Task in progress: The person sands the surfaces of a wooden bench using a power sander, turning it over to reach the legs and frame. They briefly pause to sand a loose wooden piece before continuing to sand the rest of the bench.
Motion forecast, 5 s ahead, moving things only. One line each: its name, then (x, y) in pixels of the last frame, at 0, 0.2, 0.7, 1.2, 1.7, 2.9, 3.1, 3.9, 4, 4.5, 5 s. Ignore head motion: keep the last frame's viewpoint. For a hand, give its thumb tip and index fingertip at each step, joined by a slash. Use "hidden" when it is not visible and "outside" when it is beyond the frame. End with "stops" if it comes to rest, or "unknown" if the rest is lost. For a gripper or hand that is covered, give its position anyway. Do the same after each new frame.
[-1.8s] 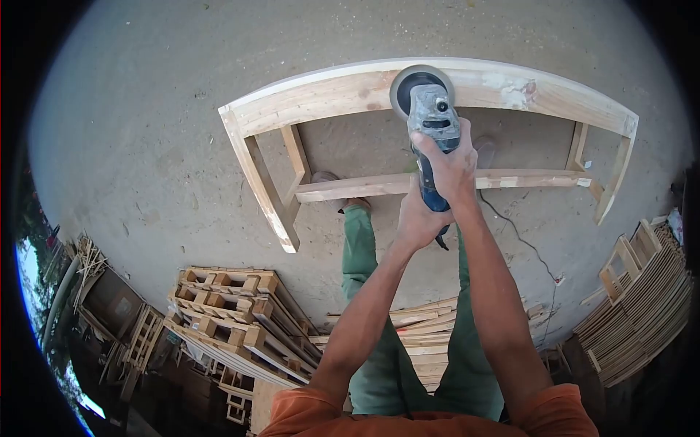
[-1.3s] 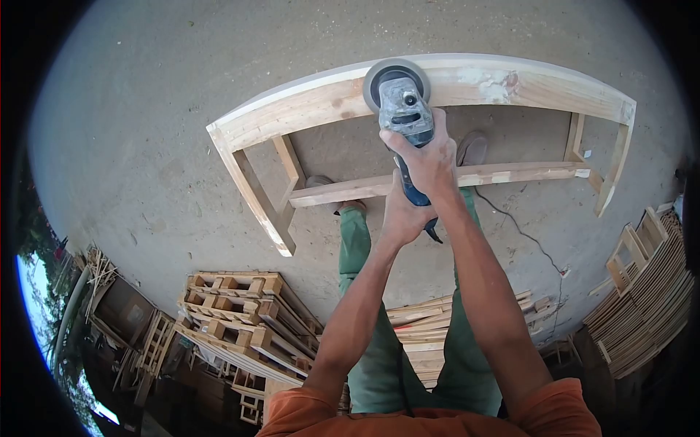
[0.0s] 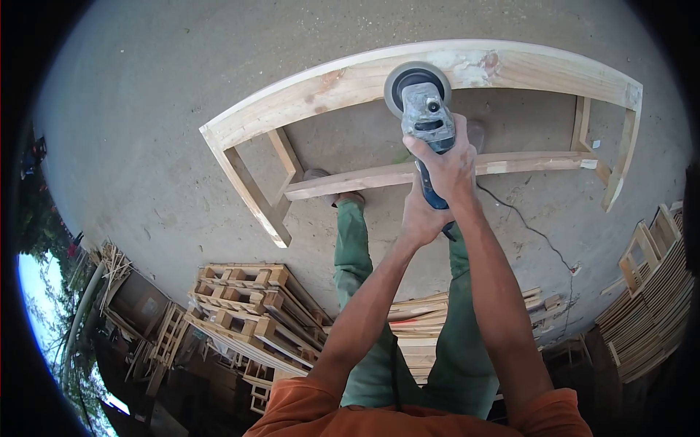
blue and gray power sander: (429, 129) (455, 121) (441, 106) (407, 105) (500, 117) (520, 127) (477, 112) (501, 118) (505, 132) (495, 114) (516, 119)
left hand: (467, 204)/(436, 165) (487, 200)/(453, 162) (478, 186)/(449, 156) (460, 183)/(427, 146) (519, 195)/(489, 160) (537, 201)/(509, 171) (521, 186)/(491, 149) (536, 194)/(508, 155) (540, 195)/(513, 161) (533, 189)/(504, 154) (548, 196)/(516, 155)
right hand: (407, 139)/(437, 119) (435, 126)/(463, 109) (418, 109)/(445, 96) (380, 121)/(414, 101) (484, 117)/(504, 107) (513, 128)/(526, 118) (464, 118)/(486, 99) (493, 129)/(510, 109) (497, 143)/(514, 119) (488, 120)/(505, 105) (511, 127)/(522, 113)

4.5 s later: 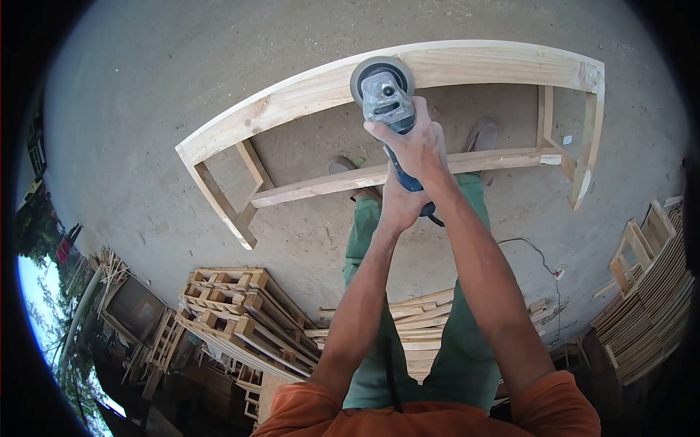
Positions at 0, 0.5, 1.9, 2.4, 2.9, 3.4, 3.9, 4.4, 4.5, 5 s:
blue and gray power sander: (392, 117) (415, 118) (453, 110) (409, 100) (473, 104) (496, 93) (425, 80) (460, 104) (425, 104) (513, 115)
left hand: (442, 186)/(416, 154) (459, 191)/(431, 154) (481, 187)/(453, 151) (464, 171)/(436, 144) (511, 180)/(480, 144) (528, 170)/(496, 137) (477, 151)/(451, 126) (501, 177)/(471, 149) (482, 171)/(454, 142) (543, 183)/(512, 153)
right hand: (372, 124)/(405, 106) (396, 126)/(423, 111) (437, 113)/(458, 101) (391, 110)/(421, 89) (464, 106)/(480, 95) (486, 93)/(498, 84) (407, 84)/(435, 73) (448, 110)/(467, 97) (416, 112)/(442, 93) (510, 119)/(518, 105)

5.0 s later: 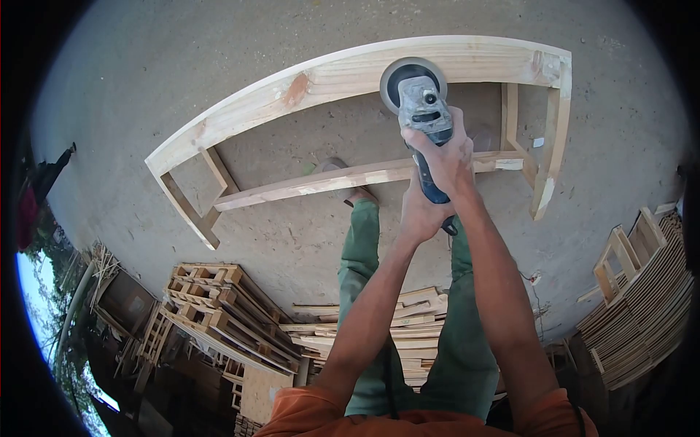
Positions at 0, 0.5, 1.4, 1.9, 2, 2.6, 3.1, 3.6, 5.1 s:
blue and gray power sander: (425, 123) (453, 124) (412, 103) (471, 113) (461, 108) (476, 106) (528, 114) (548, 107) (572, 104)
left hand: (465, 200)/(434, 165) (473, 202)/(447, 170) (470, 179)/(439, 145) (511, 191)/(476, 154) (506, 188)/(473, 149) (524, 181)/(496, 149) (553, 189)/(526, 156) (569, 180)/(542, 147) (578, 177)/(557, 146)
right hand: (407, 131)/(434, 111) (429, 123)/(457, 110) (393, 119)/(426, 95) (460, 120)/(480, 105) (452, 117)/(473, 99) (474, 118)/(491, 103) (530, 116)/(535, 105) (545, 108)/(551, 97) (576, 102)/(572, 100)

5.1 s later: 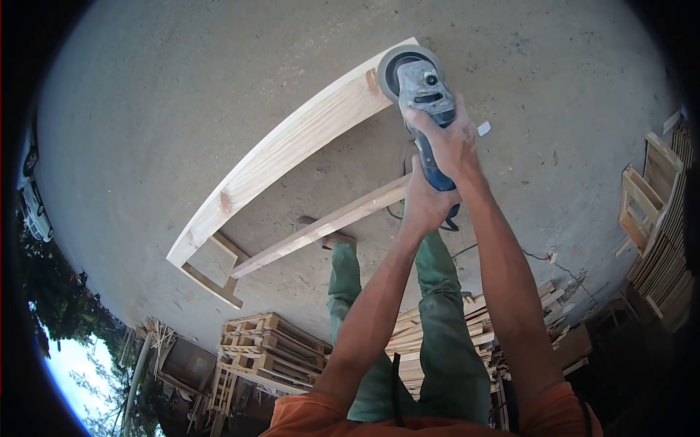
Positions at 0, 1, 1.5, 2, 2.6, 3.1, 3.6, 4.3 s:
blue and gray power sander: (428, 109) (447, 127) (436, 129) (459, 133) (398, 138) (447, 113) (421, 96) (457, 156)
left hand: (469, 187)/(438, 161) (469, 209)/(441, 174) (458, 212)/(431, 177) (465, 214)/(442, 183) (436, 215)/(407, 181) (474, 194)/(444, 166) (460, 178)/(426, 152) (473, 232)/(446, 201)
right hand: (406, 118)/(433, 100) (434, 125)/(455, 115) (423, 129)/(451, 118) (447, 131)/(465, 121) (373, 150)/(403, 130) (430, 112)/(453, 101) (401, 95)/(434, 87) (446, 159)/(468, 146)

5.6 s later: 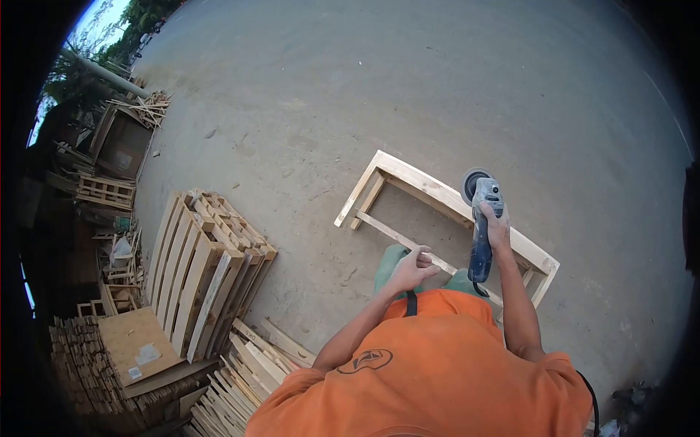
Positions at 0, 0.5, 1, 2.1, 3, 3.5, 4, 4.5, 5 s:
blue and gray power sander: (486, 216) (393, 179) (376, 166) (377, 166) (389, 173) (400, 178) (414, 185) (435, 194) (445, 201)
left hand: (440, 270)/(428, 250) (397, 209)/(387, 203) (375, 190)/(369, 186) (373, 190)/(369, 186) (385, 196)/(380, 191) (394, 203)/(389, 196) (408, 211)/(403, 203) (426, 221)/(421, 212) (438, 227)/(432, 218)
right hand: (482, 204)/(485, 203) (387, 169)/(398, 176) (370, 158)/(380, 164) (371, 157)/(382, 165) (384, 165)/(393, 172) (394, 169)/(404, 178) (411, 176)/(419, 185) (431, 185)/(437, 195) (443, 192)/(448, 202)

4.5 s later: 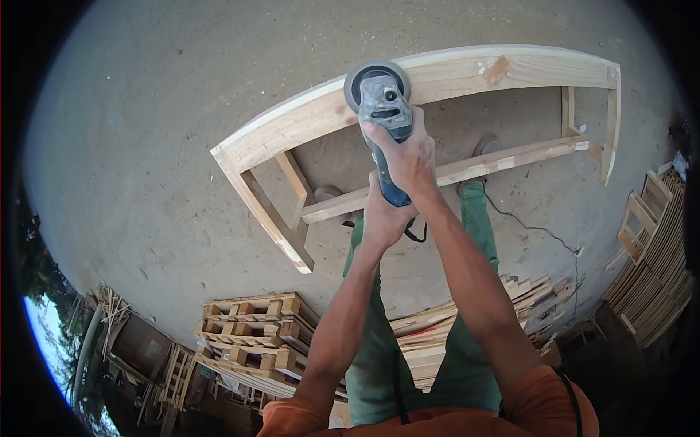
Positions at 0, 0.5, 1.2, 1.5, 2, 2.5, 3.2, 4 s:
blue and gray power sander: (386, 122) (421, 112) (497, 101) (533, 99) (560, 90) (585, 92) (609, 92) (626, 97)
left hand: (428, 199)/(394, 175) (460, 189)/(425, 164) (523, 177)/(489, 153) (554, 169)/(521, 143) (578, 157)/(552, 135) (599, 153)/(576, 132) (620, 147)/(601, 126) (632, 146)/(618, 126)
right hand: (365, 127)/(392, 116) (409, 113)/(429, 108) (500, 100)/(502, 97) (542, 95)/(537, 93) (569, 86)/(562, 86) (596, 90)/(586, 91) (620, 91)/(610, 91) (637, 96)/(626, 96)

